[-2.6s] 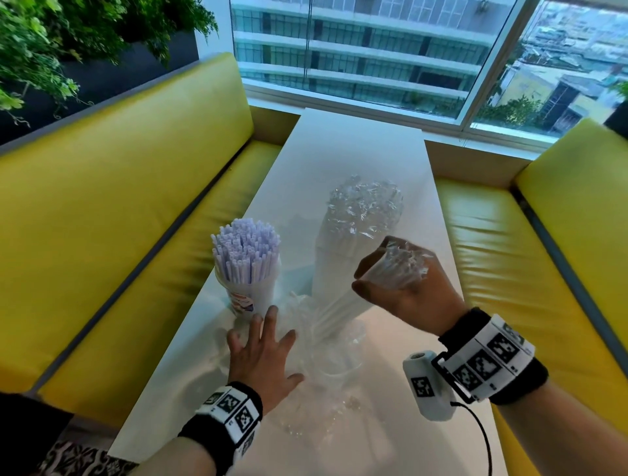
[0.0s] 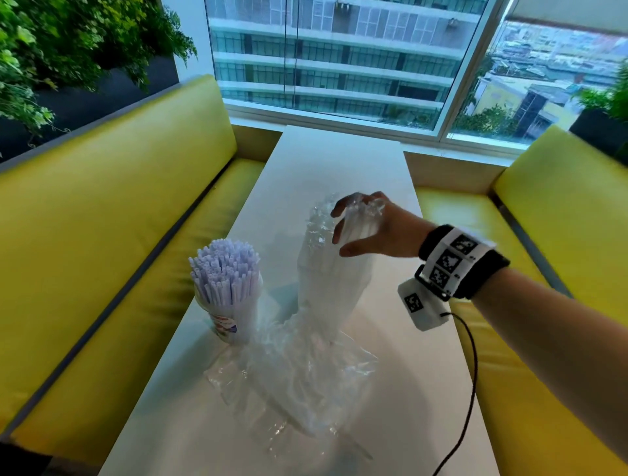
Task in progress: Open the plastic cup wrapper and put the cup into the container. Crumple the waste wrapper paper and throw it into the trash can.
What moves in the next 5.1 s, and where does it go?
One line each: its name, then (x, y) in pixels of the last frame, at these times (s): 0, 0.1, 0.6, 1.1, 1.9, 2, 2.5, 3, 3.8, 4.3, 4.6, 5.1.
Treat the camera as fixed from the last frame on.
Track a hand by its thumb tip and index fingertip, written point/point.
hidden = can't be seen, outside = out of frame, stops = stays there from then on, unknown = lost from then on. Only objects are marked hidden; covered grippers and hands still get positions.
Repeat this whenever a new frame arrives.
translucent plastic bag: (309, 373) (309, 373) (309, 373) (309, 373) (309, 373) (309, 373) (309, 373) (309, 373) (309, 373) (309, 373) (309, 373) (337, 397)

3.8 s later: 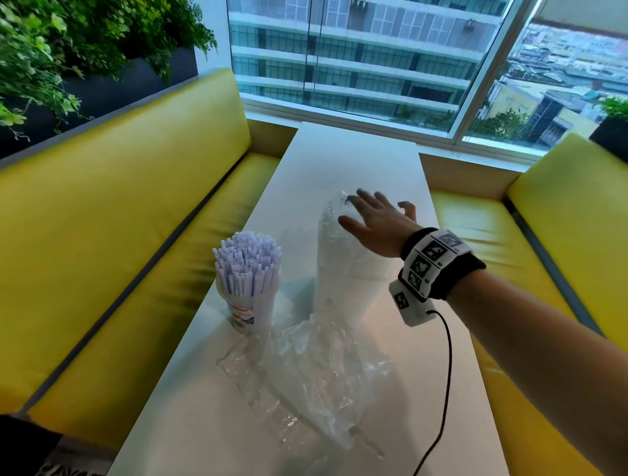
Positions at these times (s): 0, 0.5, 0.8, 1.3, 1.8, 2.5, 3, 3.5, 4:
translucent plastic bag: (319, 375) (319, 375) (319, 375) (355, 393) (373, 389) (388, 330) (403, 335) (418, 357) (418, 351)

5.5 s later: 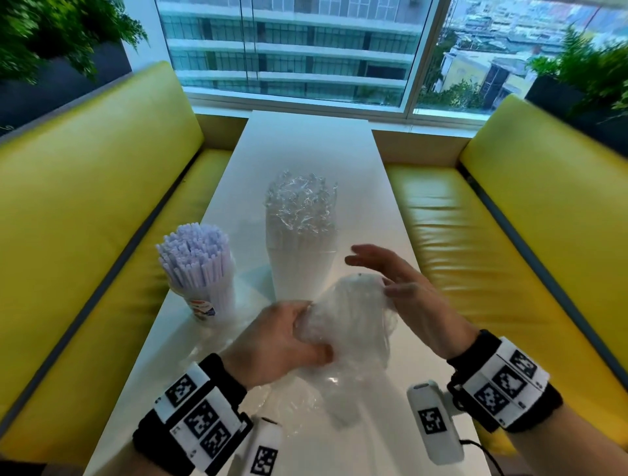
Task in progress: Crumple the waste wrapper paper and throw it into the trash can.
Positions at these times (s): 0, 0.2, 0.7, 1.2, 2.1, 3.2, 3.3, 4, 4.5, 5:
translucent plastic bag: (348, 324) (343, 313) (345, 317) (317, 315) hidden hidden hidden hidden (300, 320) (306, 346)
clear glossy plastic wrapper: (285, 395) (285, 395) (285, 395) (285, 395) (285, 395) (302, 323) (297, 306) (302, 289) (283, 313) (291, 339)
left hand: (340, 355)/(339, 326) (345, 341)/(335, 309) (328, 309)/(333, 281) (310, 320)/(307, 268) (202, 358)/(202, 358) (295, 344)/(301, 337) (289, 330)/(296, 321) (307, 319)/(306, 313) (308, 312)/(313, 321) (310, 337)/(335, 328)
right hand: (376, 293)/(351, 256) (371, 323)/(371, 251) (362, 325)/(353, 266) (329, 321)/(330, 319) (308, 358)/(299, 339) (374, 293)/(337, 294) (372, 277)/(346, 258) (332, 263)/(376, 296) (292, 363)/(318, 334) (297, 391)/(275, 300)

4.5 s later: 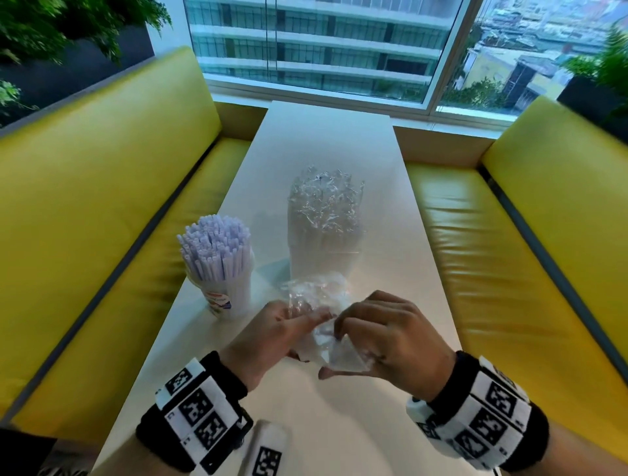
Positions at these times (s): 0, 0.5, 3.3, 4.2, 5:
translucent plastic bag: (324, 324) (330, 352) hidden hidden hidden
clear glossy plastic wrapper: (324, 324) (330, 352) hidden hidden hidden
left hand: (332, 315)/(336, 325) (336, 343)/(363, 336) unknown
right hand: (316, 369)/(343, 340) (319, 397)/(299, 300) unknown

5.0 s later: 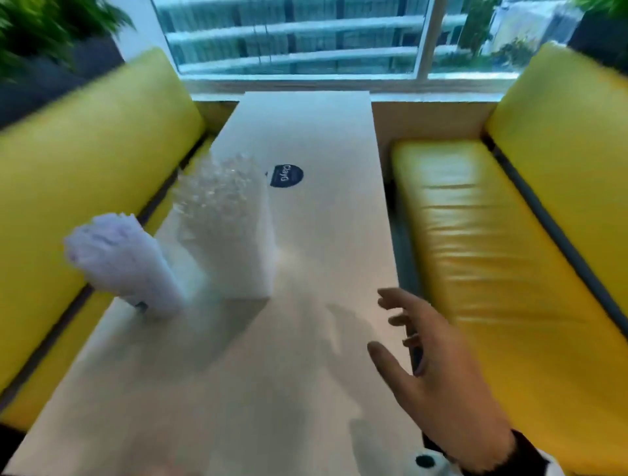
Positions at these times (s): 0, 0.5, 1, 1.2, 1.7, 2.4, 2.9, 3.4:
cup of pale purple straws: (123, 263) (123, 263) (132, 255) (159, 260) (204, 250) (239, 166) (246, 159) (246, 159)
clear container of wrapped straws: (228, 228) (228, 228) (260, 220) (294, 232) (302, 226) (302, 151) (302, 143) (302, 143)

